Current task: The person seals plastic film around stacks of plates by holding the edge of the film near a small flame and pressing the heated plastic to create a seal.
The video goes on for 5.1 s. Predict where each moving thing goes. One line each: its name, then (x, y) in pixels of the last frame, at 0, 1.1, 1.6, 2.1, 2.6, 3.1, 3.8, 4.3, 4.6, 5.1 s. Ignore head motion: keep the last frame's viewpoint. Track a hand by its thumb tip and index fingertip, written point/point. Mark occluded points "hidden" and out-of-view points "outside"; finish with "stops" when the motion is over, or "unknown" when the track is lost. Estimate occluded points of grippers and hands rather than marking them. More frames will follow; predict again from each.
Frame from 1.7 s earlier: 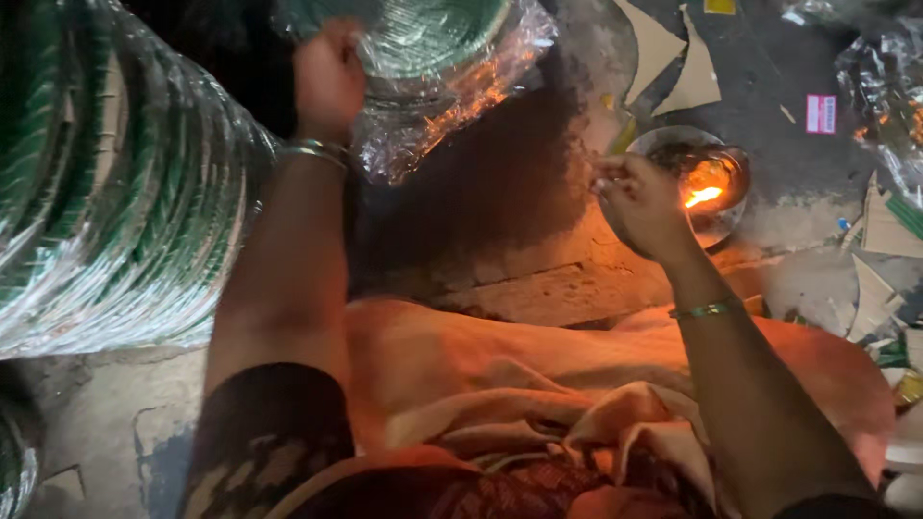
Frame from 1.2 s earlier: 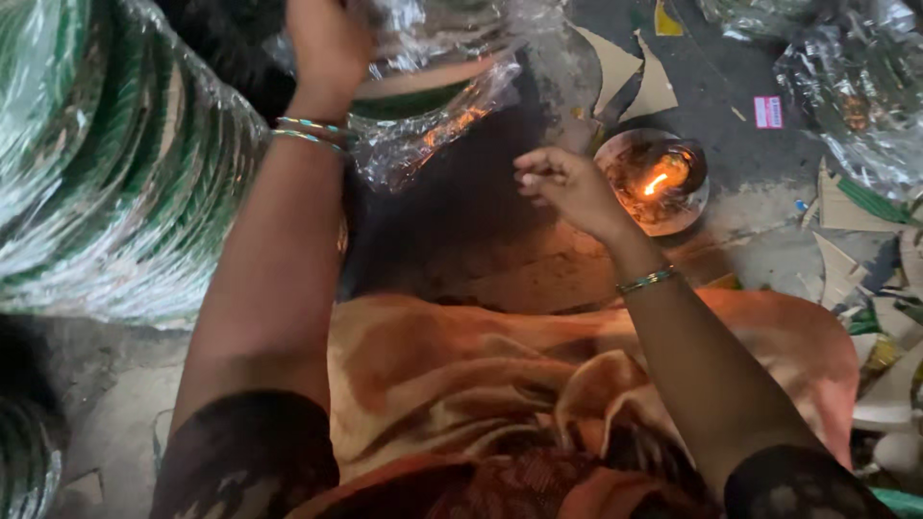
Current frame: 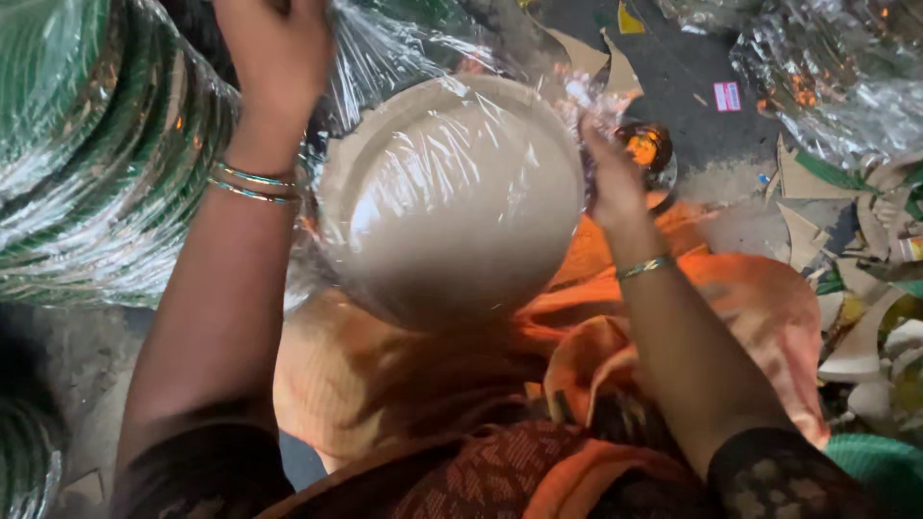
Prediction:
plastic-wrapped stack of green plates: (454, 199) (498, 180) (538, 247) (483, 120) (524, 194) (533, 200) (505, 217) (530, 216) (530, 219) (497, 204)
left hand: outside/(306, 8) (449, 238)/(455, 240) (408, 238)/(389, 228) (388, 105)/(383, 104) (492, 107)/(489, 97) (506, 104)/(501, 101) (399, 126)/(421, 137) (466, 219)/(452, 213) (469, 214)/(448, 202) (438, 193)/(425, 154)
right hand: (590, 125)/(571, 120) (559, 241)/(557, 251) (686, 231)/(676, 214) (592, 142)/(580, 157) (602, 165)/(604, 160) (621, 167)/(633, 163) (444, 155)/(448, 150) (628, 177)/(626, 177) (624, 178)/(621, 183) (584, 195)/(593, 185)

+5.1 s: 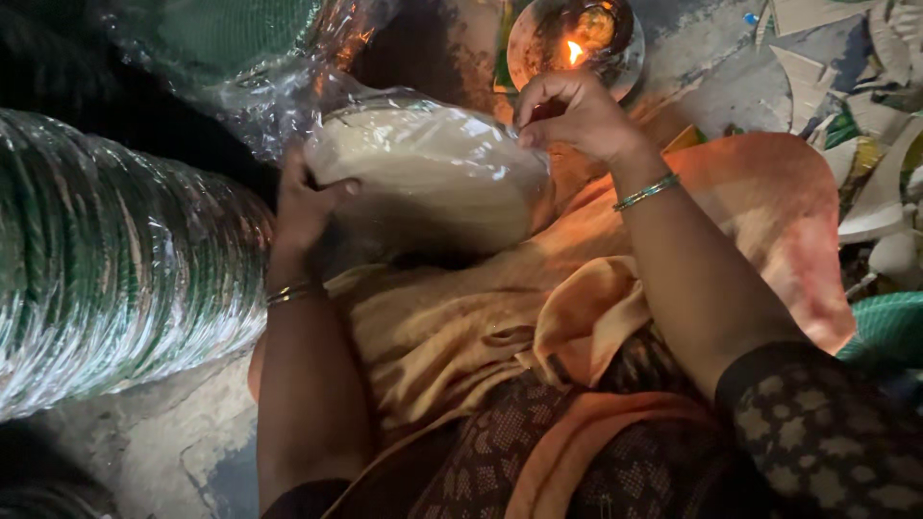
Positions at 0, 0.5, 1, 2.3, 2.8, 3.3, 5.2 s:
plastic-wrapped stack of green plates: (428, 176) (413, 125) (421, 144) (493, 142) (436, 146) (455, 149) outside
left hand: (361, 182)/(332, 141) (409, 210)/(378, 147) (349, 201)/(341, 199) (395, 106)/(393, 111) (318, 72)/(325, 77) (358, 67)/(358, 69) outside
right hand: (521, 138)/(527, 124) (505, 113)/(500, 121) (528, 189)/(533, 191) (574, 71)/(588, 69) (505, 110)/(490, 92) (484, 70)/(485, 64) unknown

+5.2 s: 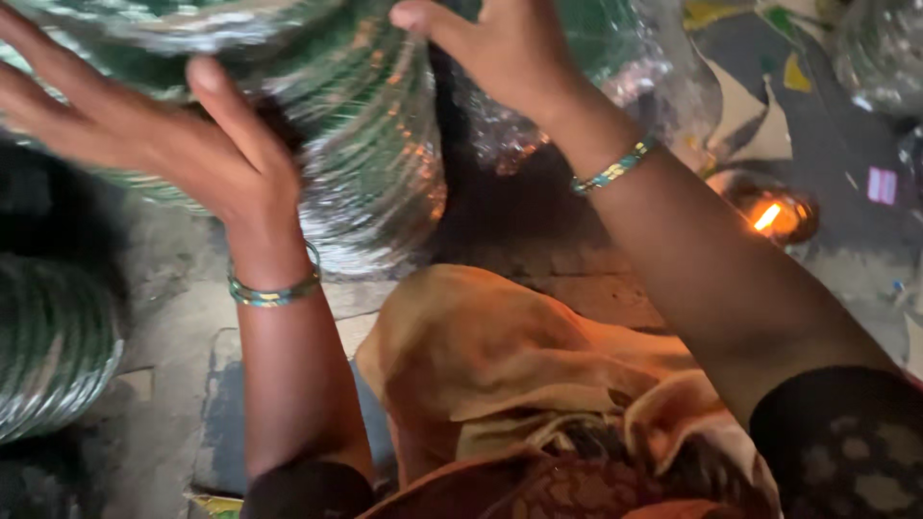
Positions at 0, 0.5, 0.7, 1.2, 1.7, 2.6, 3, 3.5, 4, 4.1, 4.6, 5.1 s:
plastic-wrapped stack of green plates: (584, 36) (544, 16) (554, 2) (616, 174) (643, 172) (633, 204) (739, 331) (644, 211) (653, 251) (660, 256) (648, 245) (666, 277)
left hand: (234, 99)/(83, 61) (477, 61)/(477, 34) outside outside/(640, 1) (509, 180)/(495, 198) (580, 235)/(580, 241) (611, 246)/(606, 224) (605, 133)/(606, 121) (675, 144)/(672, 141) (688, 149)/(686, 147) (651, 142)/(653, 138) (630, 167)/(629, 172)

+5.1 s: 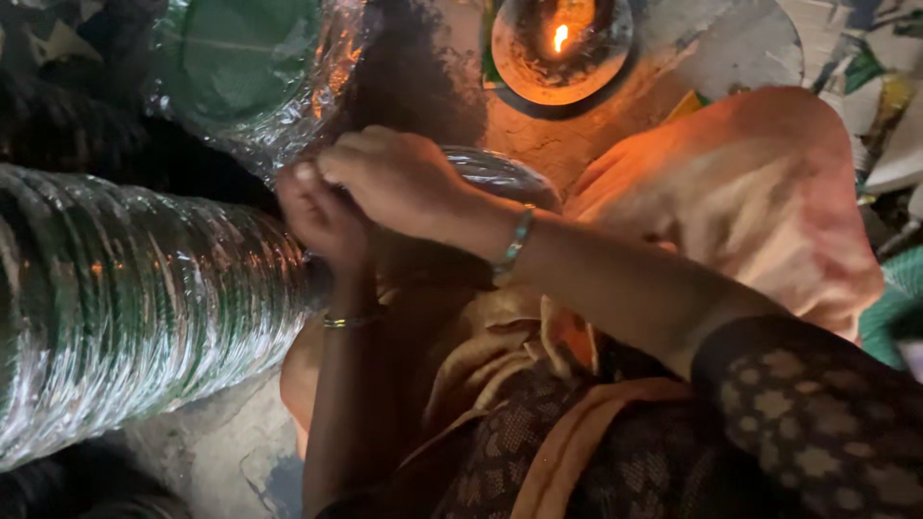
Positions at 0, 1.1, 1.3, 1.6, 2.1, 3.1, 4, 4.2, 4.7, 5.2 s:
plastic-wrapped stack of green plates: (454, 209) (459, 164) (431, 183) (414, 160) (434, 133) (314, 47) (479, 146) (436, 167) (433, 175) (482, 144)
left hand: (306, 169)/(322, 165) (381, 188)/(358, 180) (359, 191)/(347, 189) (373, 214)/(310, 172) (395, 225)/(362, 201) (206, 128)/(210, 123) (363, 120)/(367, 126) (312, 117)/(321, 131) (386, 85)/(392, 97) (410, 172)/(384, 172)
right hand: (342, 182)/(338, 175) (536, 74)/(536, 72) (516, 114)/(518, 106) (516, 109)/(509, 89) (535, 144)/(543, 149) (505, 51)/(501, 63) (555, 59)/(569, 43) (516, 116)/(517, 84) (450, 121)/(448, 109) (561, 50)/(563, 51)

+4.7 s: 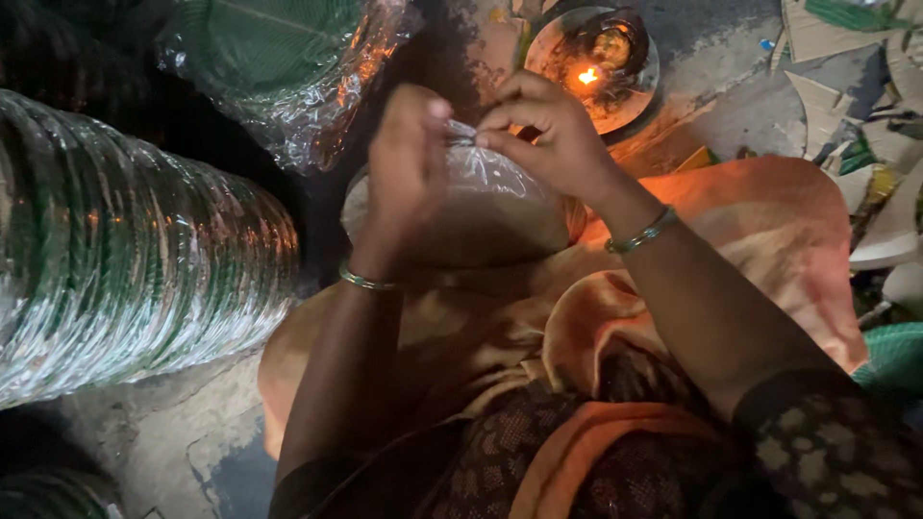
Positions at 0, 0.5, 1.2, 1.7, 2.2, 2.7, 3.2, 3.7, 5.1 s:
plastic-wrapped stack of green plates: (461, 195) (500, 168) (317, 167) outside hidden hidden hidden hidden hidden
plastic-wrapped stack of green plates: (271, 26) (271, 26) (271, 26) (271, 26) (271, 26) (245, 31) (215, 11) (246, 18) (275, 184)
left hand: (435, 101)/(435, 113) (427, 184)/(398, 179) (289, 236)/(114, 176) outside (220, 186)/(133, 130) (173, 95)/(119, 67) (160, 71)/(159, 61) outside outside
right hand: (486, 145)/(487, 133) (589, 93)/(590, 95) (467, 176)/(453, 106) outside (218, 59)/(205, 22) (473, 137)/(468, 118) (466, 169)/(455, 148) (443, 103)/(443, 57) (381, 147)/(352, 48)

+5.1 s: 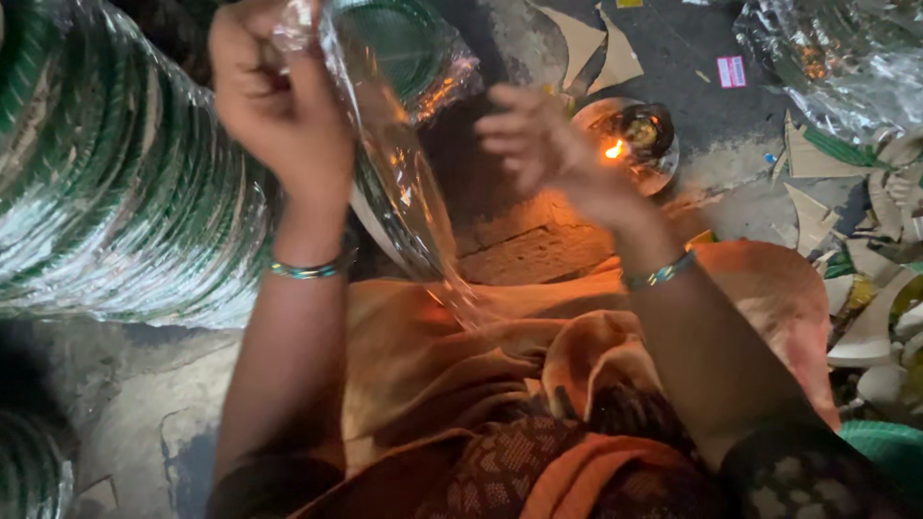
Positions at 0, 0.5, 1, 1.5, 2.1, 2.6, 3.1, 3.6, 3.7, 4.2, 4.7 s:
plastic-wrapped stack of green plates: (397, 195) (443, 180) (475, 159) (506, 182) (509, 162) (527, 66) (546, 163) (564, 194) (560, 193) (547, 185) (538, 193)
left hand: (299, 8)/(288, 22) outside/(215, 39) (334, 163)/(343, 175) (445, 214)/(411, 221) (435, 217)/(436, 216) (399, 83)/(406, 80) (472, 92)/(470, 72) (523, 108)/(517, 108) (513, 112)/(508, 112) (473, 129)/(476, 119) (388, 119)/(413, 131)
right hand: (517, 187)/(510, 101) (625, 172)/(624, 156) (636, 161)/(640, 160) (561, 227)/(570, 226) (594, 203)/(605, 200) (603, 135)/(600, 141) (609, 129)/(624, 131) (637, 157)/(650, 157) (629, 150)/(640, 155) (551, 163)/(536, 166) (493, 148)/(494, 143)

